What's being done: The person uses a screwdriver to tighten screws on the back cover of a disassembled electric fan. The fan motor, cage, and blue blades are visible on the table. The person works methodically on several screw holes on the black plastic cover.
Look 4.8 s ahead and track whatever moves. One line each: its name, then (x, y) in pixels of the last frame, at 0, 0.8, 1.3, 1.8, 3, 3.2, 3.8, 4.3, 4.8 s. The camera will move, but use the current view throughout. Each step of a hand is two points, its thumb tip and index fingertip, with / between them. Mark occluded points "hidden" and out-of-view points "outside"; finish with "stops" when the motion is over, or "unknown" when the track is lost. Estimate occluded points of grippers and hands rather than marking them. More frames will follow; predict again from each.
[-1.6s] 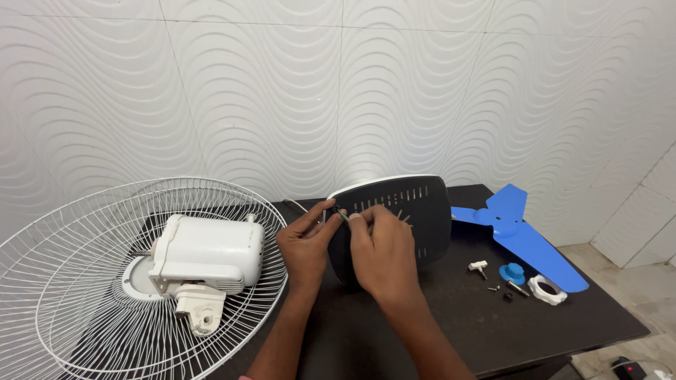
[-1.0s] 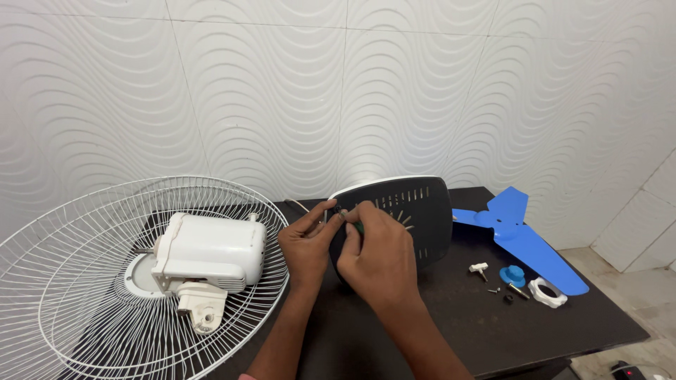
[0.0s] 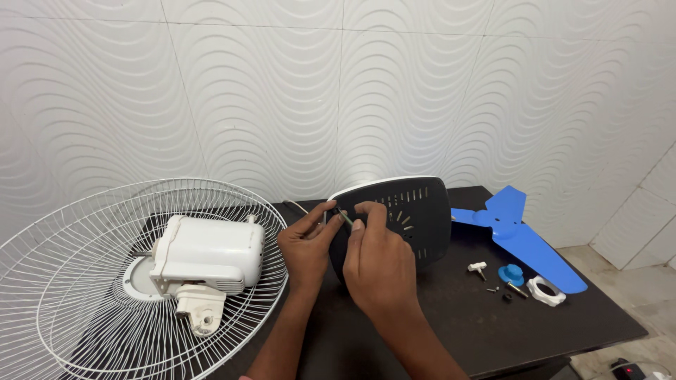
green-handled screwdriver: (351, 224) (361, 237) (365, 238) (362, 236) (352, 235) (352, 239) (356, 232) (360, 235) (369, 233)
right hand: (357, 225)/(362, 211) (355, 231)/(363, 243) (362, 225)/(363, 247) (350, 224)/(358, 232) (348, 237)/(357, 241) (343, 234)/(354, 239) (352, 233)/(353, 220) (352, 231)/(354, 218) (361, 220)/(357, 218)

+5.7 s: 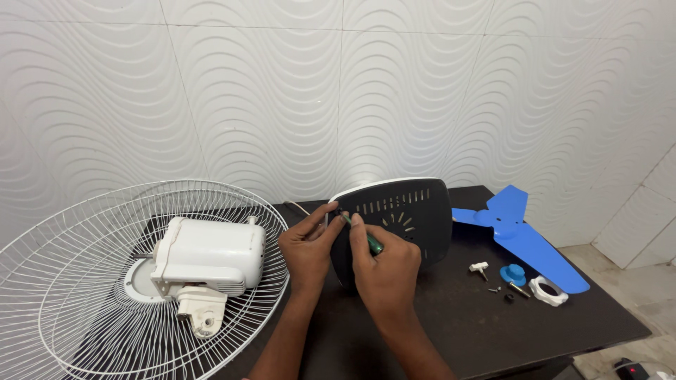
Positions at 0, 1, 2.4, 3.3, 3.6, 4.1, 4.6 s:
green-handled screwdriver: (365, 235) (353, 232) (354, 225) (310, 262) (330, 283) (338, 286) (346, 288)
right hand: (355, 218)/(354, 226) (348, 230)/(361, 251) (352, 227)/(353, 206) (355, 239)/(347, 223) (342, 252)/(351, 243) (346, 257)/(351, 241) (350, 274)/(357, 255)

